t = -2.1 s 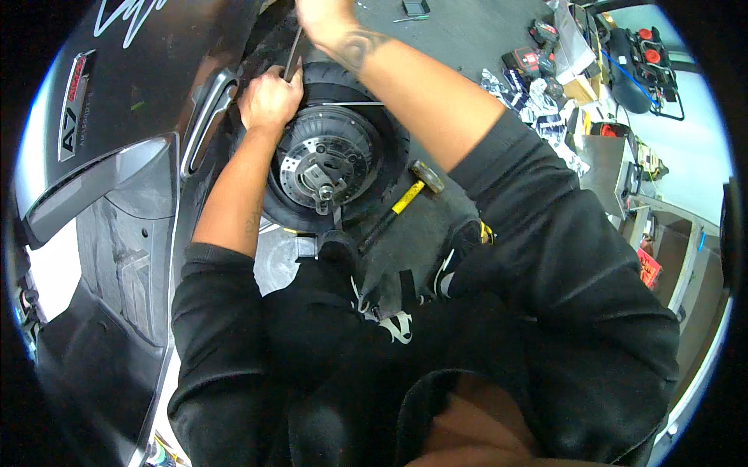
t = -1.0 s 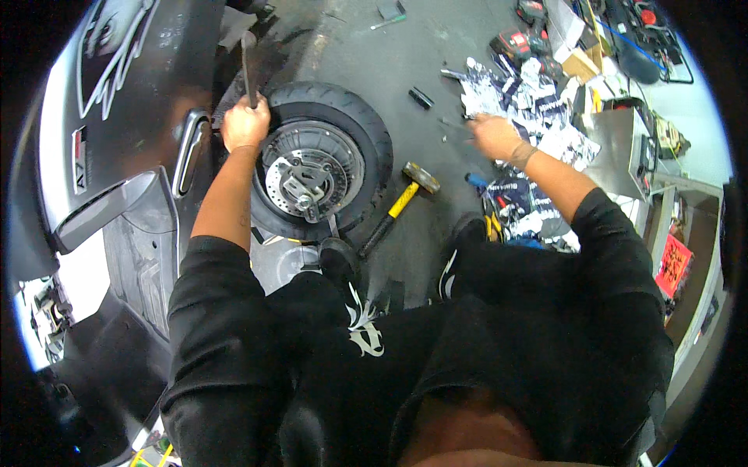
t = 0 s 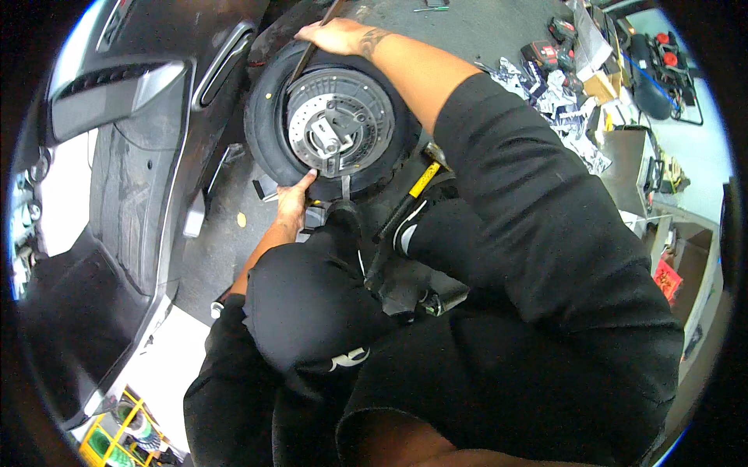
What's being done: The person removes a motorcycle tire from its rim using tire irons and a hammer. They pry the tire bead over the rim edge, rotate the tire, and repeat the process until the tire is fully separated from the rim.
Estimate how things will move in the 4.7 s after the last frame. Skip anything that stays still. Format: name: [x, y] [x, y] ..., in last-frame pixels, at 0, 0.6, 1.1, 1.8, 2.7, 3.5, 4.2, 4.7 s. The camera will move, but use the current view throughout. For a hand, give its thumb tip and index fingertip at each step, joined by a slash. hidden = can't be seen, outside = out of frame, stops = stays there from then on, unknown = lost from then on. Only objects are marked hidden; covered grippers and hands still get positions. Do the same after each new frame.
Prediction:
motorcycle wheel with black tire: [333, 119] [349, 115] [333, 120] [340, 115] [331, 118] [347, 112] [342, 124] [336, 133]
long curved tire iron: [313, 44] [373, 27] [348, 31] [341, 40] [334, 37] [367, 29] [398, 46] [395, 58]
left hand: [313, 176]/[292, 182] [315, 168]/[290, 166] [315, 179]/[303, 170] [299, 212]/[293, 212] [340, 202]/[318, 196] [347, 179]/[340, 188] [332, 198]/[320, 209] [320, 192]/[302, 213]
right hand: [299, 32]/[300, 35] [342, 29]/[336, 30] [331, 30]/[329, 35] [330, 26]/[324, 27] [324, 31]/[321, 29] [349, 24]/[335, 23] [389, 37]/[370, 38] [394, 44]/[372, 45]

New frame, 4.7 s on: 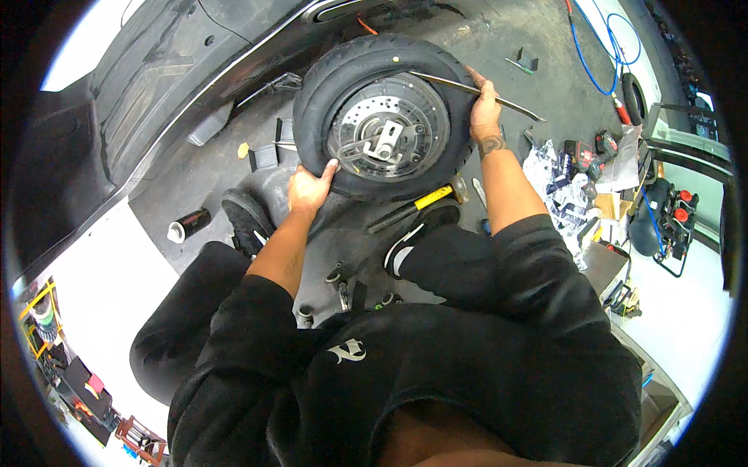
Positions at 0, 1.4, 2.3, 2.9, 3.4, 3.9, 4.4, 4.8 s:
motorcycle wheel with black tire: [383, 120] [390, 126] [401, 123] [398, 123] [395, 118] [398, 118] [401, 118] [395, 118]
flat steel tire iron: [480, 195] [480, 195] [481, 203] [513, 187] [435, 112] [414, 105] [407, 100] [443, 108]
left hand: [337, 165]/[306, 174] [448, 87]/[446, 52] [446, 87]/[433, 51] [450, 91]/[441, 61] [446, 91]/[443, 62] [450, 92]/[445, 64] [445, 98]/[454, 71] [447, 101]/[453, 73]
right hand: [487, 81]/[465, 68] [455, 65]/[450, 59] [477, 220]/[486, 219] [500, 205]/[504, 202] [432, 134]/[433, 142] [409, 118]/[413, 136] [399, 113]/[404, 127] [432, 115]/[428, 136]

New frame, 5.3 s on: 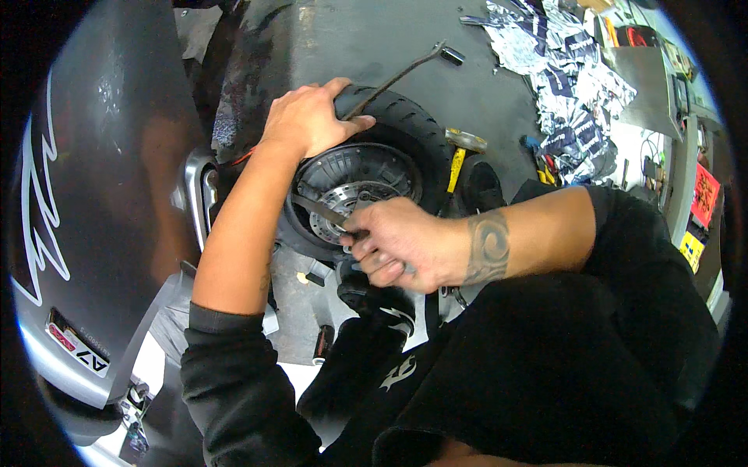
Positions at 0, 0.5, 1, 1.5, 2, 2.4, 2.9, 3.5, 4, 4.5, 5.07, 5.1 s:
flat steel tire iron: [331, 216] [308, 237] [269, 243] [323, 271] [369, 173] [346, 178] [333, 186] [316, 231] [301, 240] [291, 240] [305, 235] [311, 236]
left hand: [369, 122]/[342, 85] [367, 123]/[340, 80] [372, 120]/[347, 77] [373, 118]/[348, 74] [373, 119]/[348, 76] [373, 120]/[348, 76] [371, 119]/[353, 77] [372, 121]/[348, 81] [367, 119]/[346, 80] [365, 119]/[343, 79] [388, 107]/[360, 70] [389, 109]/[360, 71]
right hand: [345, 229]/[347, 241] [292, 268]/[291, 273] [237, 276]/[232, 287] [329, 305]/[339, 302] [386, 153]/[400, 143] [369, 168]/[387, 158] [360, 182]/[371, 169] [324, 235]/[325, 246] [296, 254]/[298, 268] [277, 272]/[269, 281] [293, 262]/[287, 269] [301, 262]/[295, 270]

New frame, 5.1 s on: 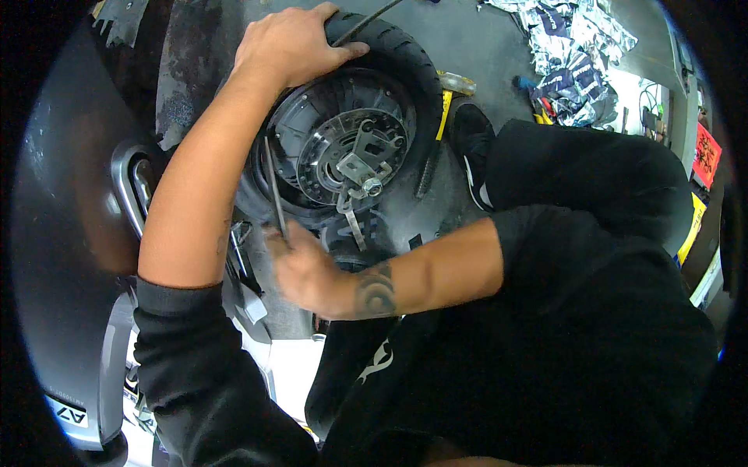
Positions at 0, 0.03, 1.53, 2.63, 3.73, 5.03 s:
motorcycle wheel with black tire: [344, 125] [344, 125] [335, 134] [319, 144] [318, 138] [320, 139]
long curved tire iron: [367, 21] [367, 21] [373, 12] [371, 5] stops
flat steel tire iron: [278, 204] [285, 205] [309, 126] [303, 130] [298, 134] [303, 169]
left hand: [357, 47]/[321, 13] [358, 49]/[321, 15] [354, 48]/[324, 14] [308, 191]/[268, 209] [299, 180]/[269, 201] [305, 172]/[263, 190]
right hand: [269, 236]/[264, 245] [277, 235]/[274, 245] [297, 147]/[313, 134] [292, 126]/[321, 101] [292, 134]/[315, 101] [317, 165]/[323, 146]

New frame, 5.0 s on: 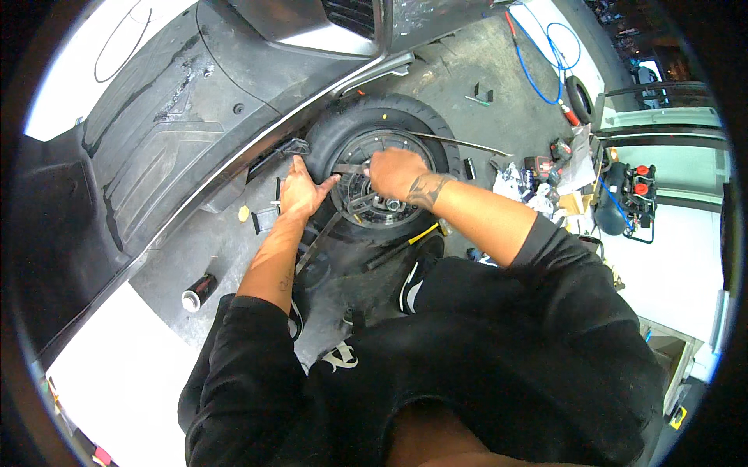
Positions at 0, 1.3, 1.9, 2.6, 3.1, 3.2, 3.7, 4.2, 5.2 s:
motorcycle wheel with black tire: [381, 169] [401, 183] [401, 183] [401, 183] [401, 183] [401, 183] [386, 173] [374, 191] [421, 207]
long curved tire iron: [450, 140] [464, 146] [547, 179] [228, 448] [253, 379] [252, 391] hidden hidden hidden
flat steel tire iron: [360, 169] [442, 142] [482, 154] [227, 444] [253, 377] [255, 382] hidden hidden hidden
flat steel tire iron: [318, 242] [322, 241] [421, 266] [228, 446] [253, 378] [255, 379] hidden hidden hidden
left hand: [336, 179]/[294, 157] [323, 250]/[310, 256] [404, 229]/[426, 216] [168, 406]/[183, 395] [243, 373]/[237, 372] [223, 366]/[219, 362] [287, 173]/[284, 183] [261, 210]/[276, 200] [370, 272]/[360, 204]
right hand: [375, 175]/[381, 173] [471, 154]/[468, 143] [529, 227]/[527, 238] outside [530, 229]/[540, 224] [528, 216]/[540, 214] [442, 119]/[434, 135] [456, 131]/[437, 145] [470, 157]/[451, 153]

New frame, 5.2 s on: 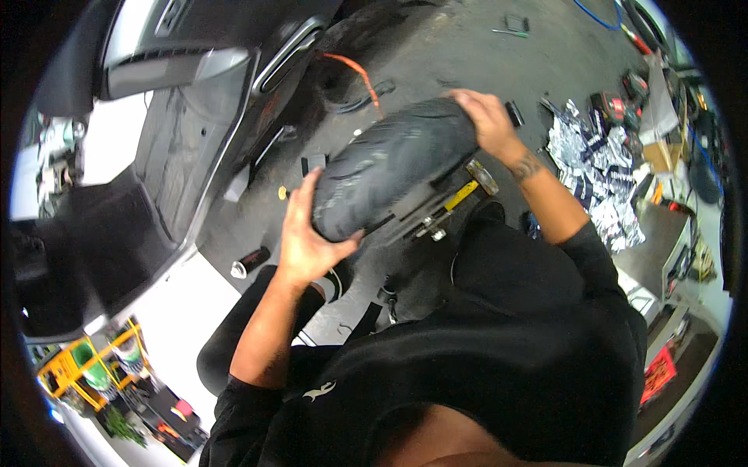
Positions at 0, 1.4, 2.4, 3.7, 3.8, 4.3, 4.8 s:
motorcycle wheel with black tire: [395, 172] [355, 154] stops
blue cloth: hidden [524, 301] [572, 367] stops
left hand: [350, 245]/[316, 181] [264, 165]/[249, 164] [258, 141]/[259, 144] [322, 259]/[321, 234] [323, 262]/[321, 239] [327, 271]/[324, 246] [376, 249]/[379, 253]
right hand: [460, 100]/[445, 99] [532, 291]/[528, 293] [596, 418]/[597, 427] unknown

